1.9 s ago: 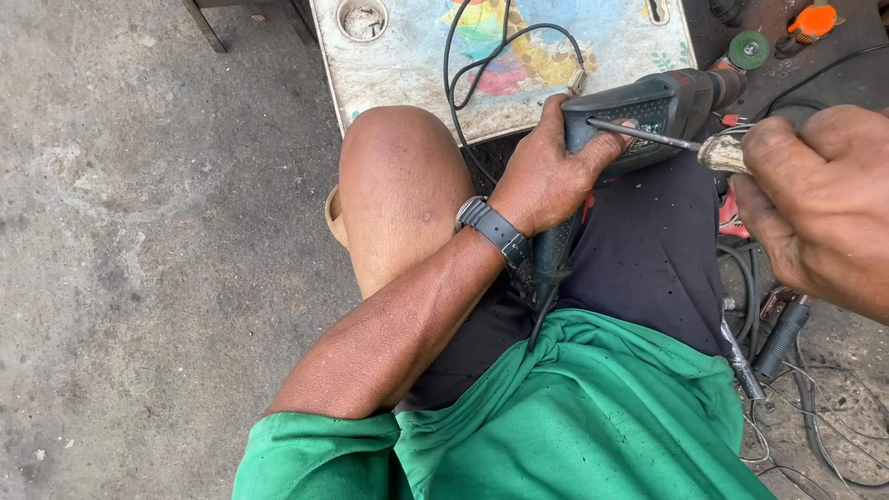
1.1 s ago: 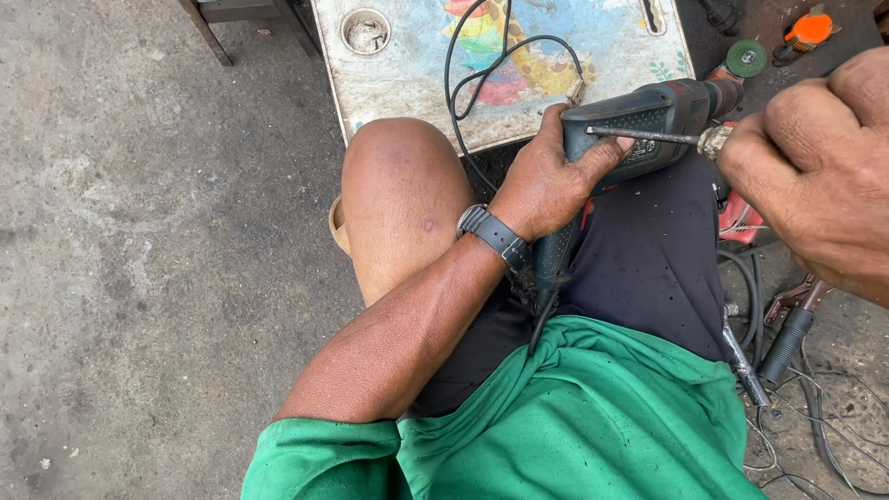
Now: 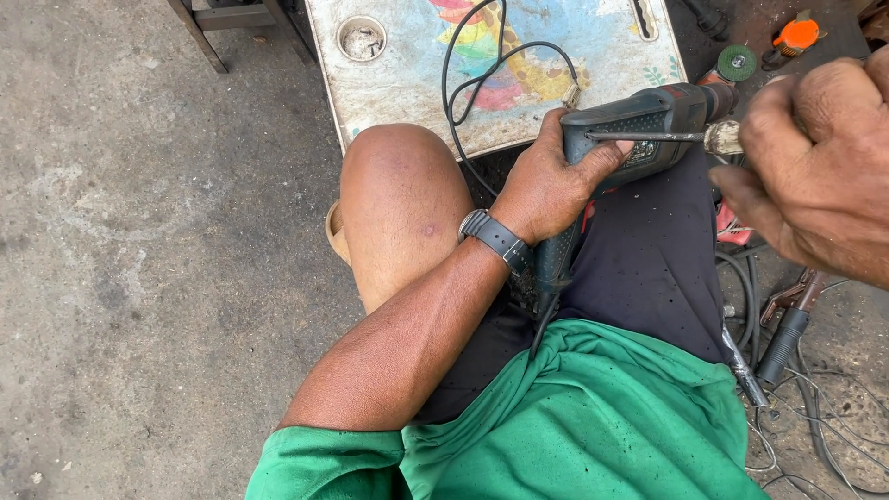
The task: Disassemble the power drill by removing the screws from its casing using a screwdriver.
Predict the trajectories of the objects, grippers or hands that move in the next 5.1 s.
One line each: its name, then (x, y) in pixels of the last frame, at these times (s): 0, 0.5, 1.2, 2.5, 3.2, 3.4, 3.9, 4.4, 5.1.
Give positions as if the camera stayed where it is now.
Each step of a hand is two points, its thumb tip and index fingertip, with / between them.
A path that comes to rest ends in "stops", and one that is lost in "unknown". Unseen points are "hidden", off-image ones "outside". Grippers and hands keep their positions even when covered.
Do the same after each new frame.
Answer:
right hand: (723, 185)/(783, 101) (744, 165)/(777, 153) (751, 148)/(784, 151) (762, 159)/(760, 144) (832, 127)/(819, 123) (781, 159)/(798, 110) (869, 126)/(826, 129) (810, 119)/(787, 102) (741, 153)/(797, 173)

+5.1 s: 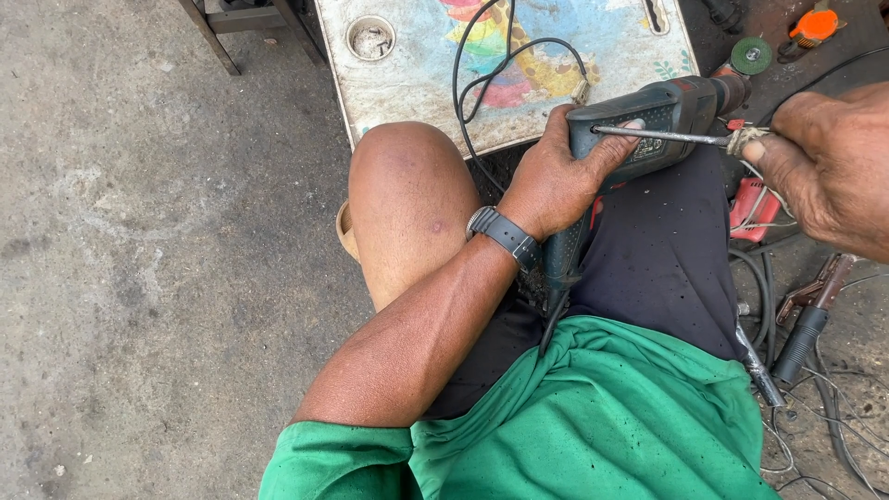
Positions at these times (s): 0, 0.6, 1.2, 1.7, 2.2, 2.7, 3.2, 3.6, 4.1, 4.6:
dark teal corded power drill: (629, 135) (631, 132) (628, 134) (629, 135) (629, 134) (628, 133) (621, 130) (612, 125) (608, 133) (604, 138)
screwdriver with worn cream handle: (739, 142) (739, 130) (726, 134) (728, 134) (724, 123) (717, 114) (610, 138) (607, 132) (619, 134) (627, 125)
left hand: (628, 137)/(588, 110) (628, 137)/(591, 112) (624, 136)/(588, 111) (624, 136)/(586, 110) (626, 135)/(593, 117) (634, 139)/(593, 115) (622, 175)/(591, 117) (620, 181)/(585, 118) (617, 177)/(586, 107) (634, 178)/(596, 117)
right hand: (753, 147)/(812, 166) (780, 149)/(817, 109) (880, 117)/(883, 139) (851, 107)/(844, 101) (789, 113)/(788, 93) (732, 59)/(794, 96) (602, 145)/(628, 122) (604, 142)/(614, 114) (602, 138)/(626, 117) (606, 137)/(615, 121)

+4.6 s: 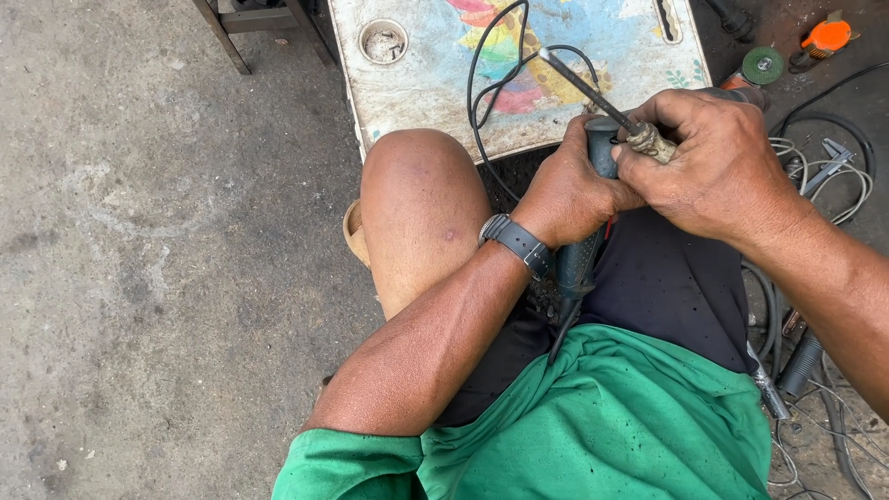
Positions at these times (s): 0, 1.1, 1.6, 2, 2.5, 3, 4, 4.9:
dark teal corded power drill: (620, 150) (651, 141) (624, 125) (613, 115) (637, 142) (628, 146) (626, 146) (641, 169)
screwdriver with worn cream handle: (643, 137) outside outside (520, 64) (734, 223) (710, 254) (703, 250) (703, 282)
left hand: (650, 191)/(611, 129) (660, 184)/(614, 133) (635, 166)/(606, 120) (598, 74)/(591, 100) (587, 93)/(627, 140) (575, 87)/(619, 142) (579, 93)/(618, 136) (603, 130)/(623, 118)
right hand: (622, 149)/(632, 133) (472, 19)/outside outside unknown

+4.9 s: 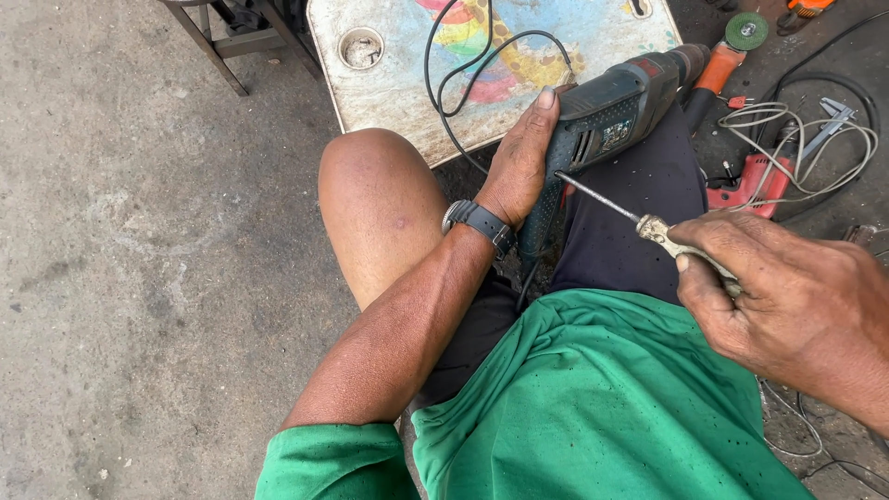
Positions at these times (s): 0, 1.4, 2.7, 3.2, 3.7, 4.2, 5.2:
dark teal corded power drill: (594, 132) (596, 128) (583, 125) (579, 123) stops
screwdriver with worn cream handle: (656, 231) (656, 230) (646, 203) (650, 196) (648, 191) (655, 180) (652, 168)
left hand: (548, 96)/(577, 87) (554, 102)/(574, 90) (540, 97)/(555, 87) (534, 96)/(539, 85) stops
right hand: (695, 252)/(677, 229) (687, 271)/(666, 238) (659, 224)/(715, 225) (653, 222)/(712, 186) (649, 211)/(701, 186) (659, 209)/(687, 161) (655, 194)/(691, 146)

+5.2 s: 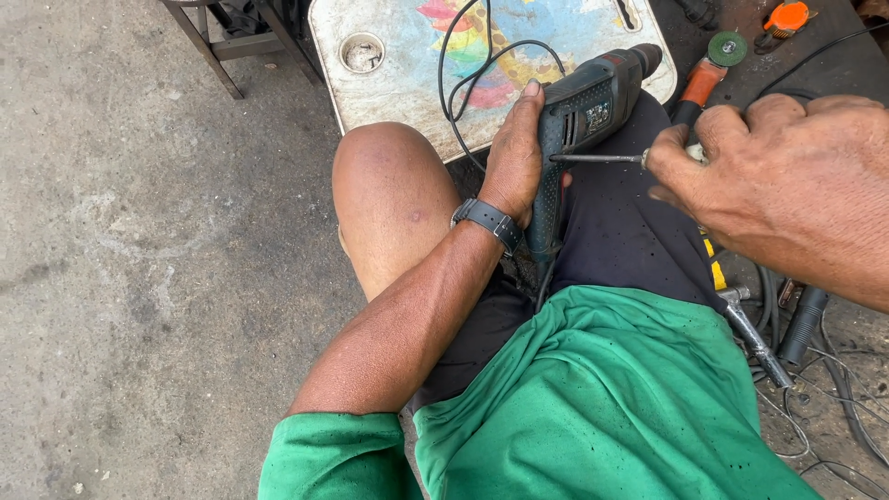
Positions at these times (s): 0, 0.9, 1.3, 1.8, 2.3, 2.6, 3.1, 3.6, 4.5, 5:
screwdriver with worn cream handle: (653, 160) (640, 147) (637, 135) (645, 135) (653, 147) (639, 140) (645, 144) (654, 124) (657, 119) (661, 110)
left hand: (536, 89)/(540, 83) (521, 80)/(555, 107) (513, 82)/(559, 115) (512, 83)/(560, 116) (517, 82)/(561, 115) (515, 81)/(560, 118) (520, 80)/(561, 111) (516, 79)/(563, 113) stops
right hand: (656, 185)/(691, 138) (663, 170)/(704, 134) (652, 138)/(668, 89) (670, 103)/(717, 101) (678, 165)/(698, 144) (661, 162)/(656, 109) (671, 161)/(674, 142) (704, 131)/(699, 95) (656, 146)/(699, 35) (668, 137)/(693, 12)

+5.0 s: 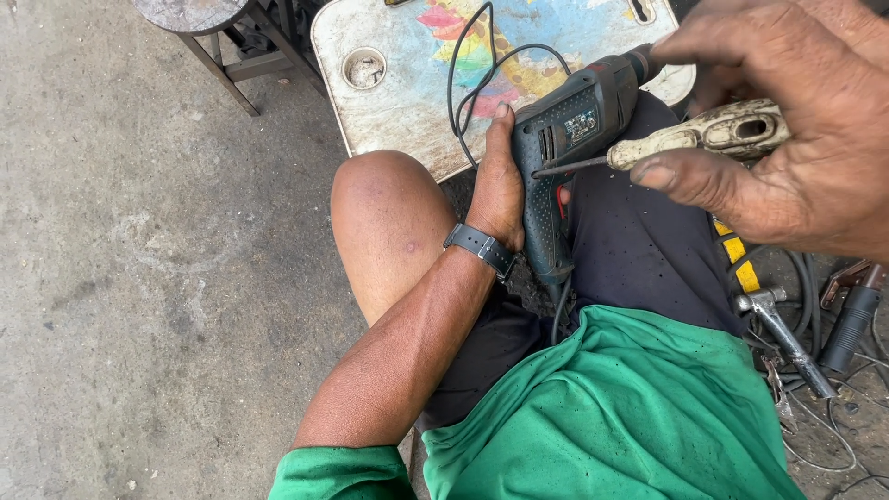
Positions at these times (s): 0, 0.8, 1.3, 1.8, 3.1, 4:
right hand: (641, 183)/(666, 47) (685, 167)/(653, 94) (655, 163)/(687, 62) (662, 161)/(675, 58) (673, 137)/(695, 24) (660, 105)/(676, 20)

